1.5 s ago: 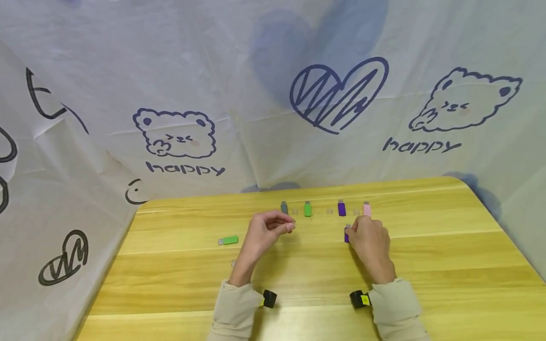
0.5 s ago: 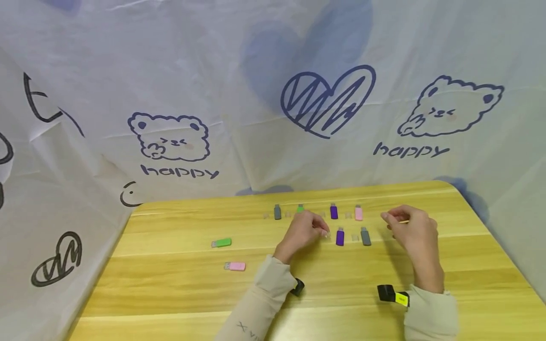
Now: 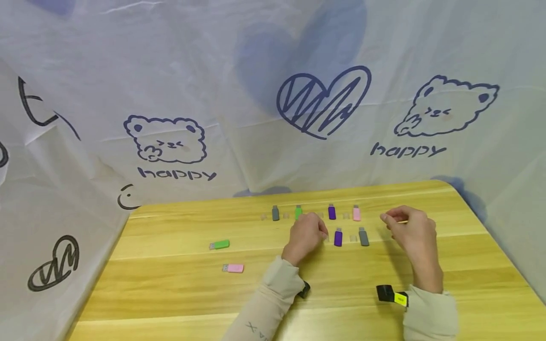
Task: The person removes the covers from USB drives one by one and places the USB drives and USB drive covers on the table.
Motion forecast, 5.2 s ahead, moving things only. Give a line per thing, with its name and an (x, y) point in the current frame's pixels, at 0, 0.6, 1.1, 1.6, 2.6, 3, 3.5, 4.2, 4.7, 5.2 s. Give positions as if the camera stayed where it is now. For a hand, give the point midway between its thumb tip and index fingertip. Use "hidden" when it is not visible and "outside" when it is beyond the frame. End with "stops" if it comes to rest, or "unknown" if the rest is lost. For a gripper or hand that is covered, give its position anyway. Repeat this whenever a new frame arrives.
pink USB drive: (234, 268) (234, 268) (234, 268) (234, 268) (234, 268) (234, 268) (231, 266) (232, 268) (249, 241) (267, 228)
clear USB drive cover: (225, 268) (225, 268) (225, 268) (225, 268) (225, 268) (225, 268) (224, 266) (228, 267) (243, 241) (262, 226)
left hand: (322, 231) (318, 230) (326, 231) (314, 229) (215, 208) (206, 210) (201, 211) (205, 210) (216, 212) (229, 214)
right hand: (377, 214) (375, 214) (372, 215) (368, 215) (281, 218) (244, 237) (230, 258) (231, 263) (242, 241) (261, 226)

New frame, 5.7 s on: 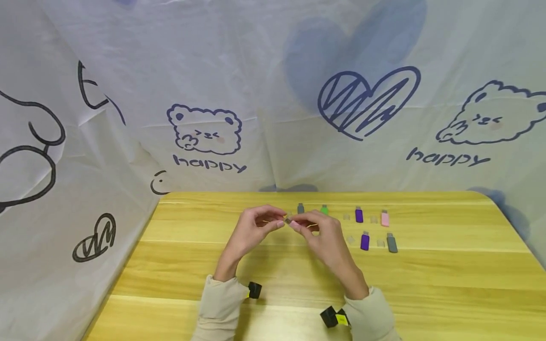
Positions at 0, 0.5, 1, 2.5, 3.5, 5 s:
pink USB drive: (293, 224) (292, 224) (291, 225) (323, 237) stops
clear USB drive cover: (288, 220) (286, 219) (285, 221) (271, 218) (302, 235) (315, 236)
left hand: (282, 216) (285, 217) (283, 218) (270, 216) (298, 229) (300, 223)
right hand: (289, 220) (288, 220) (287, 221) (319, 228) (350, 212) (379, 209)

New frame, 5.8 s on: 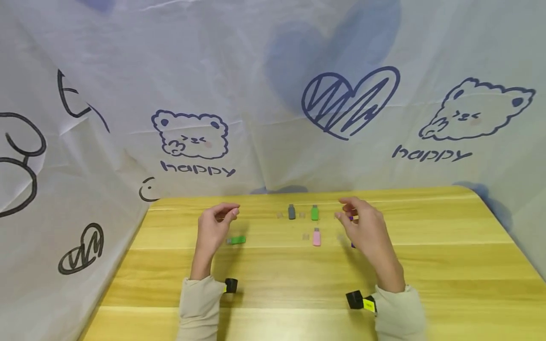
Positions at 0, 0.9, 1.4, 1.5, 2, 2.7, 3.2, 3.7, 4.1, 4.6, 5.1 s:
green USB drive: (237, 240) (237, 240) (234, 240) (234, 240) (245, 235) (276, 226) (281, 224) (277, 225) (276, 225) (275, 226) (290, 220)
clear USB drive cover: (229, 241) (229, 241) (229, 241) (229, 241) (239, 235) (270, 223) (276, 220) (271, 220) (271, 220) (270, 220) (256, 218)
left hand: (239, 207) (220, 208) (218, 208) (218, 208) (222, 208) (250, 211) (261, 214) (270, 217) (270, 217) (265, 215) (255, 216)
right hand: (331, 207) (240, 228) (232, 235) (233, 237) (243, 234) (272, 223) (278, 220) (274, 221) (274, 222) (274, 223) (286, 218)

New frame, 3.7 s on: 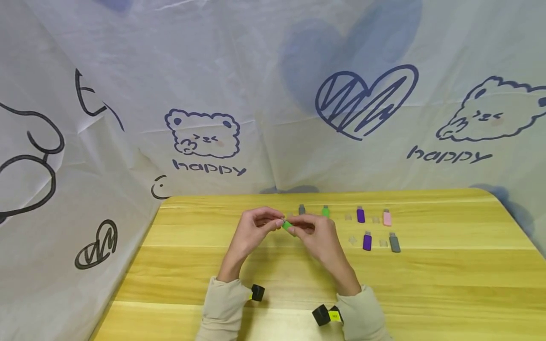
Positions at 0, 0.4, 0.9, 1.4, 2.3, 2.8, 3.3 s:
green USB drive: (288, 225) (287, 225) (286, 226) (301, 221) (299, 236) stops
clear USB drive cover: (282, 221) (282, 221) (281, 221) (267, 218) (271, 227) (276, 232) (288, 237)
left hand: (281, 217) (280, 218) (275, 215) (266, 216) (269, 223) (273, 227) (285, 232)
right hand: (285, 221) (285, 222) (285, 223) (297, 219) (298, 230) (304, 222) (345, 220)

